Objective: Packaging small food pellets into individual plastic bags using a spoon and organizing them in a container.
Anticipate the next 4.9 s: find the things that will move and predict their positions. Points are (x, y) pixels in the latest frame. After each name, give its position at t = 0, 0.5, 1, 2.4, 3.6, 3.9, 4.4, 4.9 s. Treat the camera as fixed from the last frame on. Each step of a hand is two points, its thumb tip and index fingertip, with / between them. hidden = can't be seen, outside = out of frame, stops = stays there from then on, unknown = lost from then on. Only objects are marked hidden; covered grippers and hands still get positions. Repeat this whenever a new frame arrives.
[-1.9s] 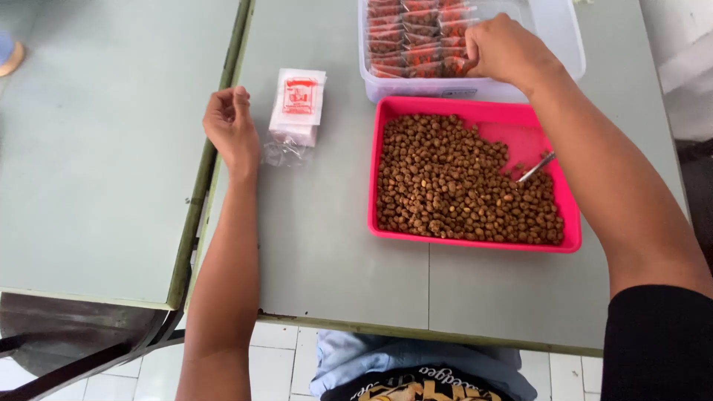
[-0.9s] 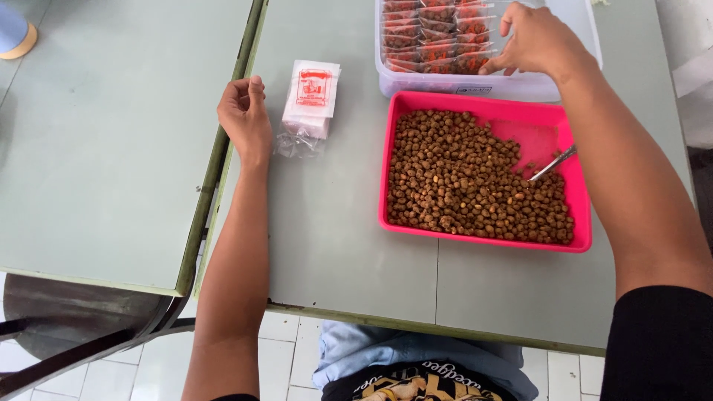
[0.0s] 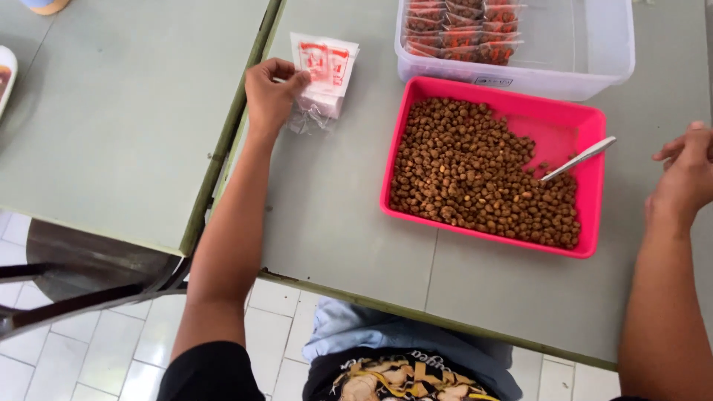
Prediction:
metal spoon: (568, 165) (568, 165) (568, 165) (568, 165) (578, 161) (585, 154) (605, 124) (566, 157)
small clear plastic bag with red print: (314, 62) (314, 56) (314, 57) (292, 51) (291, 66) (322, 67) (437, 100) (437, 112)
left hand: (308, 74)/(299, 80) (303, 70)/(303, 72) (305, 74)/(304, 69) (292, 64)/(275, 70) (290, 49)/(299, 52) (327, 70)/(330, 72) (443, 94)/(445, 92) (430, 92)/(445, 76)
right hand: (695, 127)/(674, 151) (680, 128)/(688, 137) (680, 130)/(686, 138) (674, 127)/(679, 139) (596, 132)/(590, 129) (617, 126)/(604, 134) (658, 117)/(636, 124) (588, 133)/(578, 147)

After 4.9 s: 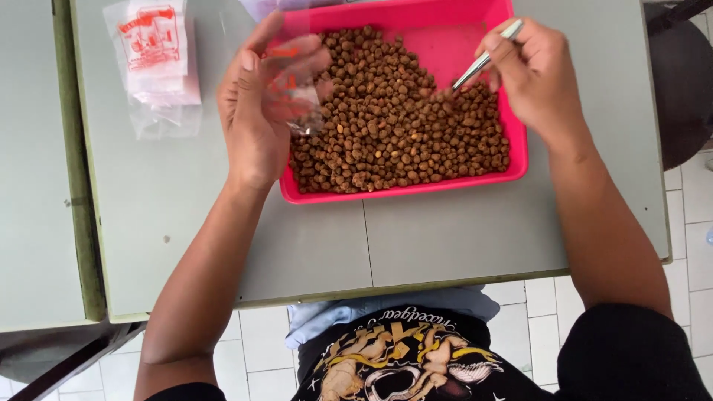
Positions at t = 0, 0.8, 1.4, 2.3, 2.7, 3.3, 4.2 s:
metal spoon: (472, 70) (462, 72) (466, 68) (465, 43) (471, 46) (492, 47) (458, 76)
small clear plastic bag with red print: (285, 74) (278, 73) (292, 67) (290, 72) (298, 75) (322, 83) (343, 115)
left hand: (251, 55)/(279, 17) (270, 64)/(300, 60) (283, 65)/(306, 75) (294, 80)/(296, 81) (303, 85)/(303, 87) (331, 94)/(324, 83) (350, 121)/(358, 102)
right hand: (487, 35)/(482, 54) (499, 24)/(488, 38) (509, 19)/(495, 29) (504, 33)/(491, 36) (516, 16)/(498, 25) (552, 8)/(533, 17) (512, 42)/(488, 48)

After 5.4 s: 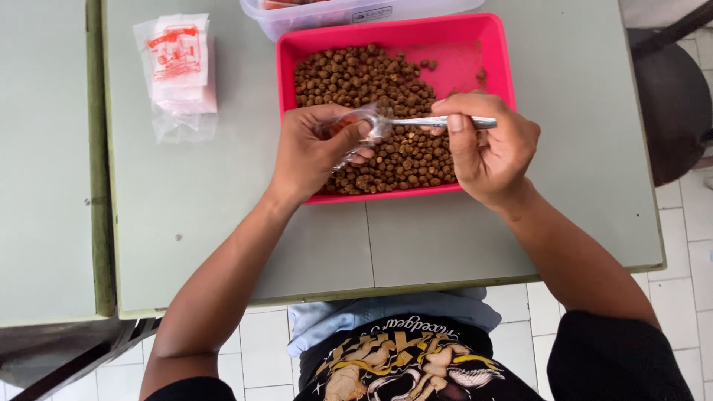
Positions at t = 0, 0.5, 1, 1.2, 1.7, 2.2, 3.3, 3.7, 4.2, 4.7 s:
metal spoon: (421, 121) (495, 41) (455, 64) (439, 92) (428, 122) (438, 100) (483, 61) (492, 54) (487, 61) (492, 66)
small clear plastic bag with red print: (354, 131) (331, 92) (289, 82) (288, 80) (295, 70) (276, 69) stops
left hand: (368, 126)/(373, 126) (336, 97)/(338, 86) (297, 82)/(295, 71) (294, 78)/(292, 76) (278, 75)/(295, 45) (300, 78)/(307, 63) stops
right hand: (458, 115)/(443, 105) (562, 32)/(541, 33) (483, 46)/(470, 50) (461, 68)/(451, 79) (438, 97)/(428, 113) (469, 65)/(460, 75) (525, 35)/(508, 45) (537, 28)/(519, 36) (528, 34)/(512, 50) (532, 38)/(517, 52)

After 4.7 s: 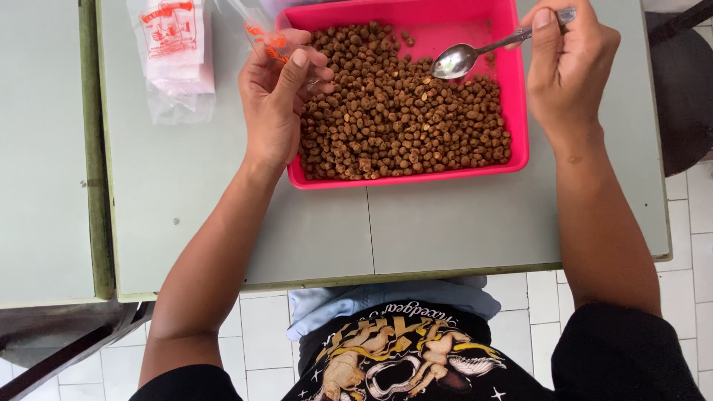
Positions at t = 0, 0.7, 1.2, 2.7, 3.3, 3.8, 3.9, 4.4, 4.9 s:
metal spoon: (501, 42) (497, 37) (494, 41) (431, 89) (498, 39) (484, 53) (481, 52) (481, 54) (500, 45)
small clear plastic bag with red print: (271, 41) (271, 42) (275, 44) (356, 93) (320, 52) (321, 52) (321, 51) (322, 53) (335, 62)
left hand: (302, 53)/(305, 41) (303, 54)/(307, 43) (309, 55)/(311, 44) (376, 117)/(373, 71) (343, 73)/(337, 67) (343, 73)/(337, 73) (343, 73)/(337, 68) (345, 74)/(339, 71) (359, 88)/(347, 77)
right hand: (545, 11)/(528, 27) outside/(526, 23) outside/(528, 22) (489, 111)/(483, 99) (557, 6)/(529, 20) (533, 24)/(510, 34) (528, 28)/(507, 36) (530, 8)/(512, 24) outside/(542, 16)

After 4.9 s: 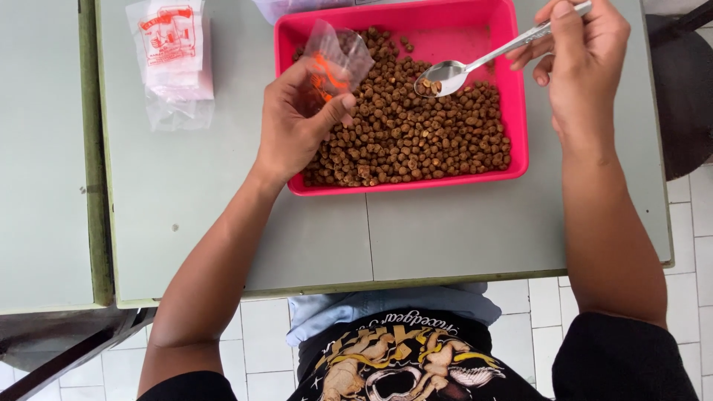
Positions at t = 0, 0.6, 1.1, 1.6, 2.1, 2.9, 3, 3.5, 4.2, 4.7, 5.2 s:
metal spoon: (498, 52) (491, 60) (414, 108) (425, 102) (497, 41) (489, 43) (486, 45) (500, 31) (473, 65) (477, 53) (461, 75)
small clear plastic bag with red print: (332, 71) (359, 103) (358, 107) (347, 103) (337, 84) (309, 66) (308, 62) (330, 72) (348, 99) stops
left hand: (356, 97)/(344, 86) (372, 124)/(366, 99) (365, 112)/(372, 117) (358, 107)/(368, 108) (343, 90)/(353, 91) (348, 95)/(333, 71) (349, 97)/(334, 72) (357, 110)/(344, 77) (369, 125)/(365, 91) (364, 117)/(365, 97) (370, 121)/(361, 104)
right hand: (559, 5)/(540, 24) (577, 15)/(555, 34) (455, 98)/(441, 94) (468, 101)/(453, 95) (582, 45)/(559, 39) (535, 23)/(517, 27) (533, 17)/(514, 28) outside/(550, 16) (555, 50)/(534, 50) (564, 22)/(542, 35) (530, 63)/(512, 62)

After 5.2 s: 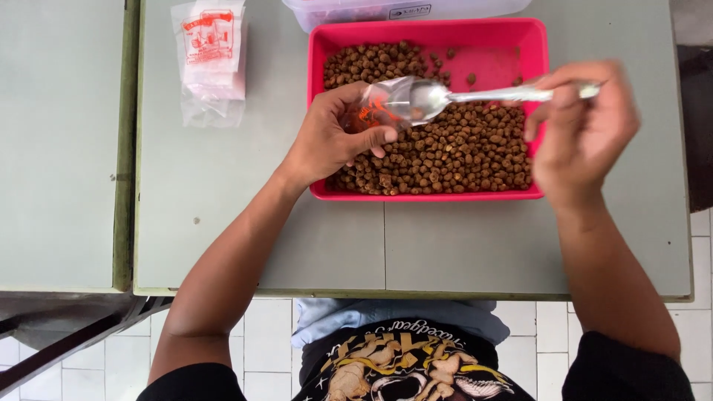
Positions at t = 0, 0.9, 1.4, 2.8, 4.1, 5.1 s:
metal spoon: (492, 95) (551, 38) (567, 94) (499, 92) (489, 65) (483, 71)
small clear plastic bag with red print: (379, 108) (360, 76) (348, 69) (330, 67) (335, 70) (318, 64)
left hand: (398, 133)/(390, 116) (376, 99)/(370, 74) (372, 92)/(363, 62) (355, 81)/(347, 62) (360, 85)/(351, 71) (337, 74)/(333, 57)
right hand: (565, 89)/(544, 86) (616, 33)/(596, 34) (612, 53)/(588, 75) (550, 52)/(531, 73) (534, 56)/(507, 59) (528, 66)/(506, 64)

